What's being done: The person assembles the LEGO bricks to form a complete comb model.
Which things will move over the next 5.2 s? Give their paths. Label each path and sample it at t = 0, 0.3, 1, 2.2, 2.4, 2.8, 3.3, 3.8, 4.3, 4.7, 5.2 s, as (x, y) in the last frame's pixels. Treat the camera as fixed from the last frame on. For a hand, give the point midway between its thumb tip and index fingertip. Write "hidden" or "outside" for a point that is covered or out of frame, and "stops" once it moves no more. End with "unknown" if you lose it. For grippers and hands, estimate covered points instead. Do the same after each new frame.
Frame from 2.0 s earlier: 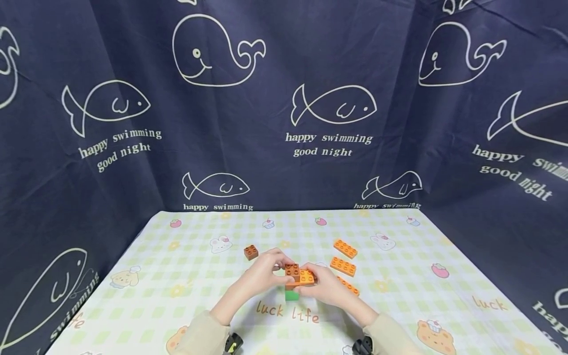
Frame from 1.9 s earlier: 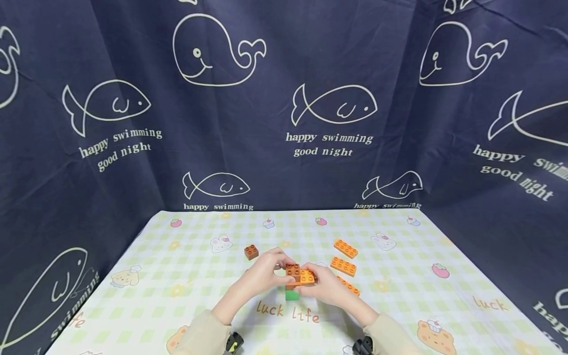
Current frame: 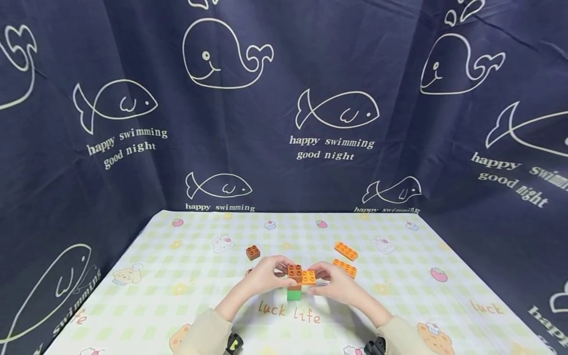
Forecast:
flat orange 2x4 LEGO plate: (349, 288) (349, 288) (349, 288) (344, 288) (344, 287) (343, 287) (344, 283) (343, 274) (337, 269) (331, 265) (324, 261)
right hand: (313, 282) (321, 280) (338, 279) (347, 288) (347, 289) (347, 290) (346, 284) (343, 273) (338, 269) (333, 266) (327, 262)

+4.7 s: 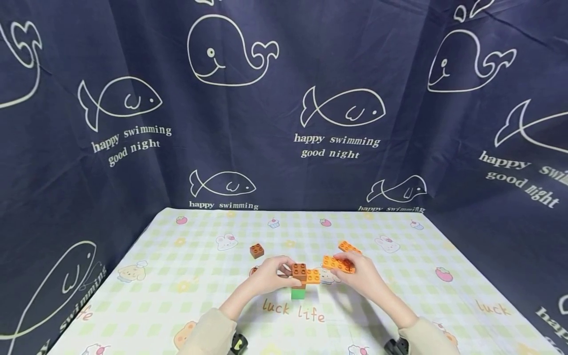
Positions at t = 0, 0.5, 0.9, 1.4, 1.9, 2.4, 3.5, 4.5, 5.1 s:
flat orange 2x4 LEGO plate: (336, 264) (329, 261) (322, 260) (314, 262) (307, 267) stops
right hand: (338, 265) (332, 262) (324, 261) (315, 263) (308, 268) stops

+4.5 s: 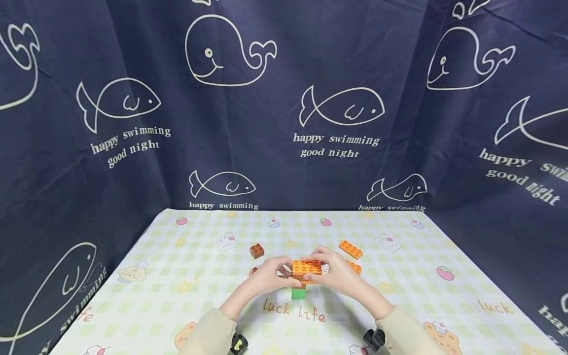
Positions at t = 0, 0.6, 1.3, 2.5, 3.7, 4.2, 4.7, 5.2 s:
brown 2x2 LEGO brick: (255, 272) (255, 272) (255, 272) hidden (258, 273) (258, 273) (265, 265) (272, 258)
left hand: (305, 279) (305, 279) (305, 279) (296, 266) (267, 274) (264, 278) (271, 269) (279, 258)

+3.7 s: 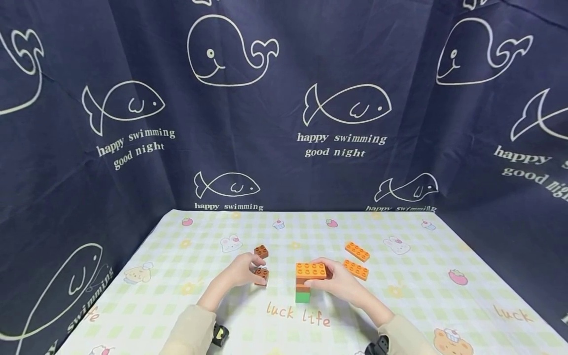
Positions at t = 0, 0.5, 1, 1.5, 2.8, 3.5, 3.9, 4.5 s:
brown 2x2 LEGO brick: (261, 275) (261, 275) (267, 268) (274, 260) (292, 257) (299, 260) stops
left hand: (270, 276) (267, 280) (274, 271) (282, 260) (299, 259) (307, 262) stops

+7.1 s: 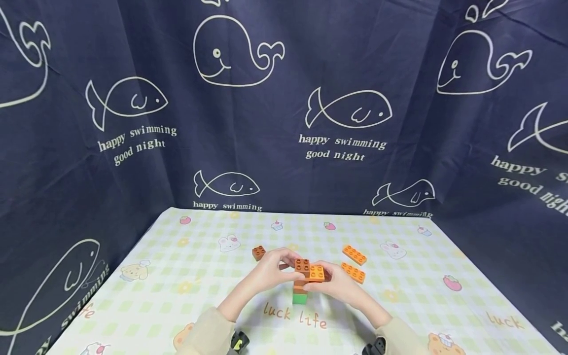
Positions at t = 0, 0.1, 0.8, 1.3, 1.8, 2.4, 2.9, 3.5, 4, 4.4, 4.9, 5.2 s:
right hand: (311, 279) (313, 279) (331, 276) (344, 267) (353, 265) (358, 266) (361, 269) (360, 277) (359, 280) (360, 280) (357, 272) (356, 266)

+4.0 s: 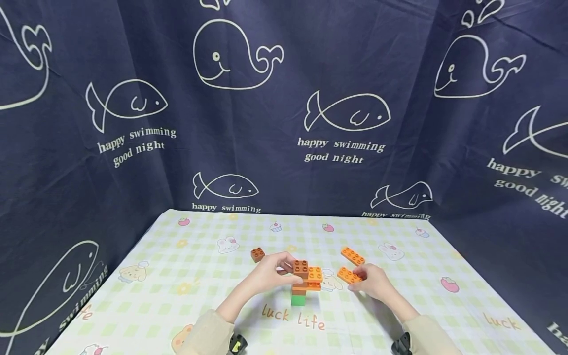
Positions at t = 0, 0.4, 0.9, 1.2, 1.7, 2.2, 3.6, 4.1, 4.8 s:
flat orange 2x4 LEGO plate: (350, 277) (350, 278) (349, 272) (347, 267) (343, 258) (336, 256) (311, 261) (308, 263) (308, 266)
right hand: (357, 281) (358, 281) (355, 273) (355, 268) (352, 260) (344, 256) (317, 263) (315, 264) (313, 268)

